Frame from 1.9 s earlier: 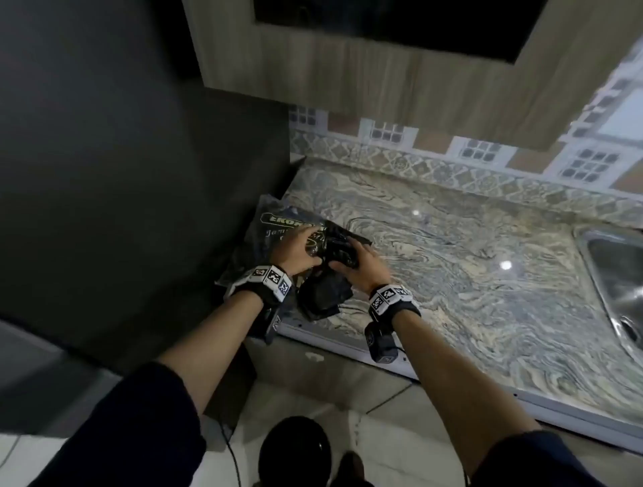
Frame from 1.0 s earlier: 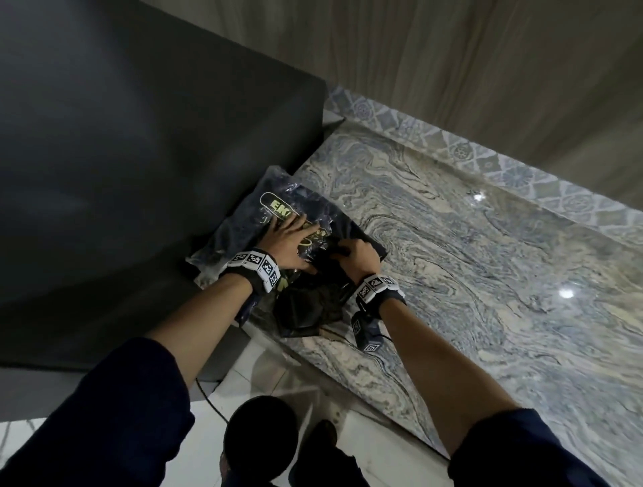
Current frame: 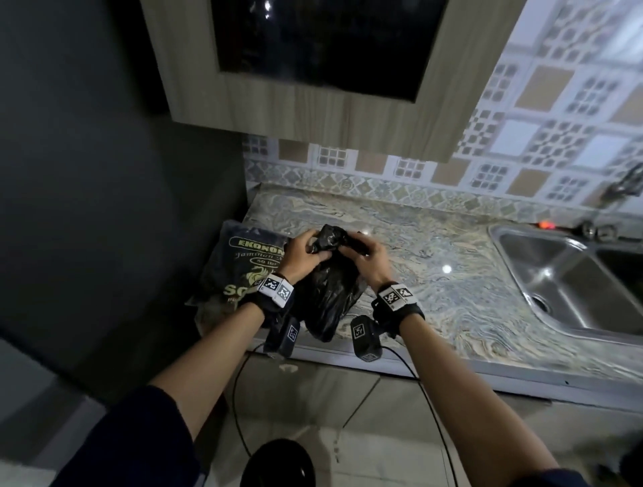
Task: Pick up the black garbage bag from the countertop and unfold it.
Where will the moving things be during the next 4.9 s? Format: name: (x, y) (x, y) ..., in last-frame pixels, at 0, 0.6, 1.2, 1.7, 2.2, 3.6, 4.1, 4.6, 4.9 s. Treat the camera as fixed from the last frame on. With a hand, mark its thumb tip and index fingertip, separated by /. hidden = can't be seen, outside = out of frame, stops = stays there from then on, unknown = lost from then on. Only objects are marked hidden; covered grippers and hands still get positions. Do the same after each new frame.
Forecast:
black garbage bag: (328, 281) (329, 333) (338, 360) (289, 435) (274, 398) (264, 405) (285, 420) (289, 451) (277, 446)
left hand: (330, 255)/(322, 237) (302, 305)/(309, 298) (319, 308)/(308, 280) (291, 286)/(293, 281) (272, 299)/(226, 267) (201, 335)/(193, 307) (273, 353)/(281, 352) (260, 392)/(238, 371) (265, 416)/(253, 397)
right hand: (341, 249)/(343, 234) (356, 281)/(349, 272) (341, 293)/(334, 290) (310, 317)/(353, 236) (293, 297)/(317, 275) (303, 323)/(286, 327) (307, 351)/(288, 341) (286, 397)/(297, 360) (282, 426)/(291, 378)

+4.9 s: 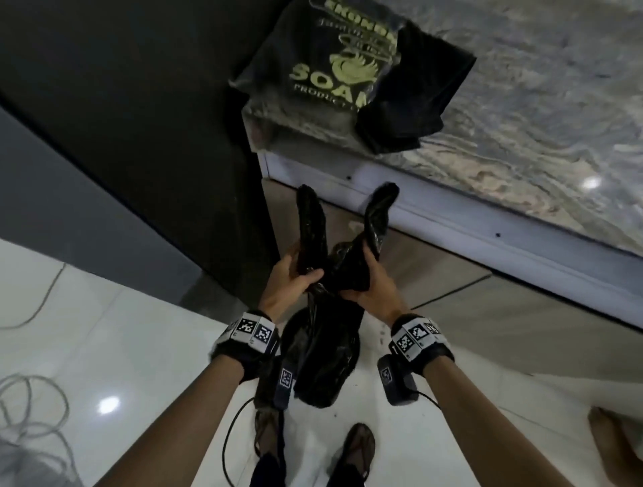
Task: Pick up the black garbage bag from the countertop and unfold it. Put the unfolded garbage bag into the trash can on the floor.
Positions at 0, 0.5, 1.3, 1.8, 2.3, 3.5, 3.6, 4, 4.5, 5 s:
black garbage bag: (330, 311) (322, 317) (323, 329) (324, 329) (323, 332) (314, 347) (314, 349) (314, 351) (312, 358) (308, 355)
left hand: (322, 273)/(309, 248) (309, 303)/(307, 292) (315, 329)/(315, 328) (321, 322)/(326, 300) (317, 310)/(313, 305) (289, 358)/(278, 334) (292, 361)/(276, 334) (316, 377)/(324, 368) (296, 381)/(292, 375) (293, 392)/(271, 350)
right hand: (340, 292)/(364, 240) (331, 313)/(345, 282) (340, 316)/(339, 305) (335, 317)/(332, 302) (339, 322)/(341, 307) (342, 368)/(355, 343) (339, 374)/(352, 350) (338, 380)/(351, 360) (327, 376)/(351, 363) (316, 391)/(358, 373)

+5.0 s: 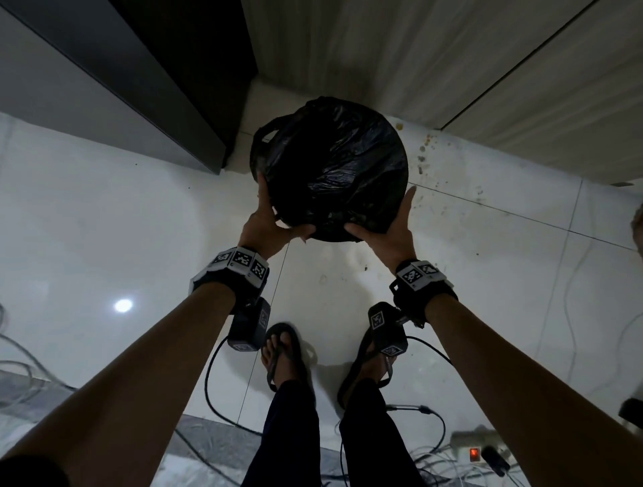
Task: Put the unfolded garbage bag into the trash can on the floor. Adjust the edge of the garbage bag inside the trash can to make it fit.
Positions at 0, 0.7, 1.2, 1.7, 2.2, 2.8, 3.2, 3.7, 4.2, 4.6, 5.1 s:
left hand: (312, 230)/(261, 171) (317, 163)/(319, 95) (296, 143)/(313, 96) (318, 108)/(318, 114) (286, 164)/(279, 140) (319, 214)/(258, 174) (324, 242)/(281, 189) (286, 236)/(289, 227) (281, 225)/(282, 227) (312, 183)/(265, 169) (300, 198)/(272, 163)
right hand: (350, 226)/(417, 190) (344, 162)/(359, 89) (374, 144)/(362, 89) (353, 121)/(343, 95) (389, 152)/(386, 110) (361, 196)/(414, 175) (347, 231)/(407, 179) (365, 247)/(369, 243) (378, 235)/(375, 241) (369, 191)/(416, 182) (384, 211)/(405, 170)

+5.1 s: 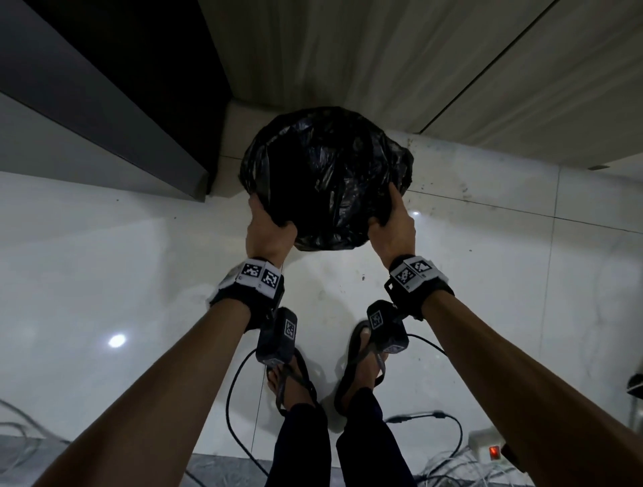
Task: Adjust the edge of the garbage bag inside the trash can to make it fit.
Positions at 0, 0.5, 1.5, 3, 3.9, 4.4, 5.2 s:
black garbage bag: (327, 178) (325, 182) (329, 182) (329, 199) (332, 180) (333, 167) (334, 164)
left hand: (292, 219)/(258, 186) (301, 226)/(268, 167) (302, 164)/(292, 138) (329, 251)/(270, 183) (306, 234)/(260, 174) (272, 208)/(269, 186) (287, 174)/(260, 145)
right hand: (377, 222)/(393, 179) (364, 217)/(385, 172) (356, 160)/(355, 130) (368, 228)/(395, 175) (369, 227)/(414, 172) (401, 217)/(398, 178) (395, 166)/(411, 143)

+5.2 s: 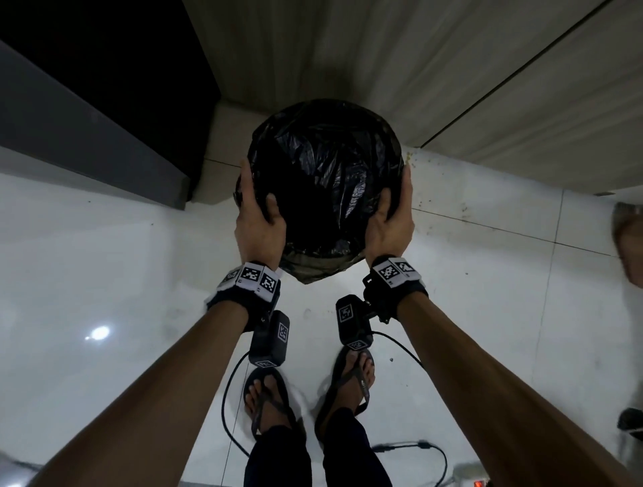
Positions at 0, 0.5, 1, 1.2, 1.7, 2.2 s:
left hand: (270, 194)/(240, 160) (269, 139)/(273, 127) (299, 125)/(295, 104) (299, 100)/(296, 110) (299, 102)/(302, 99) (318, 210)/(248, 169)
right hand: (391, 191)/(410, 167) (389, 142)/(382, 119) (364, 126)/(354, 99) (353, 118)/(346, 100) (350, 120)/(344, 90) (374, 181)/(401, 140)

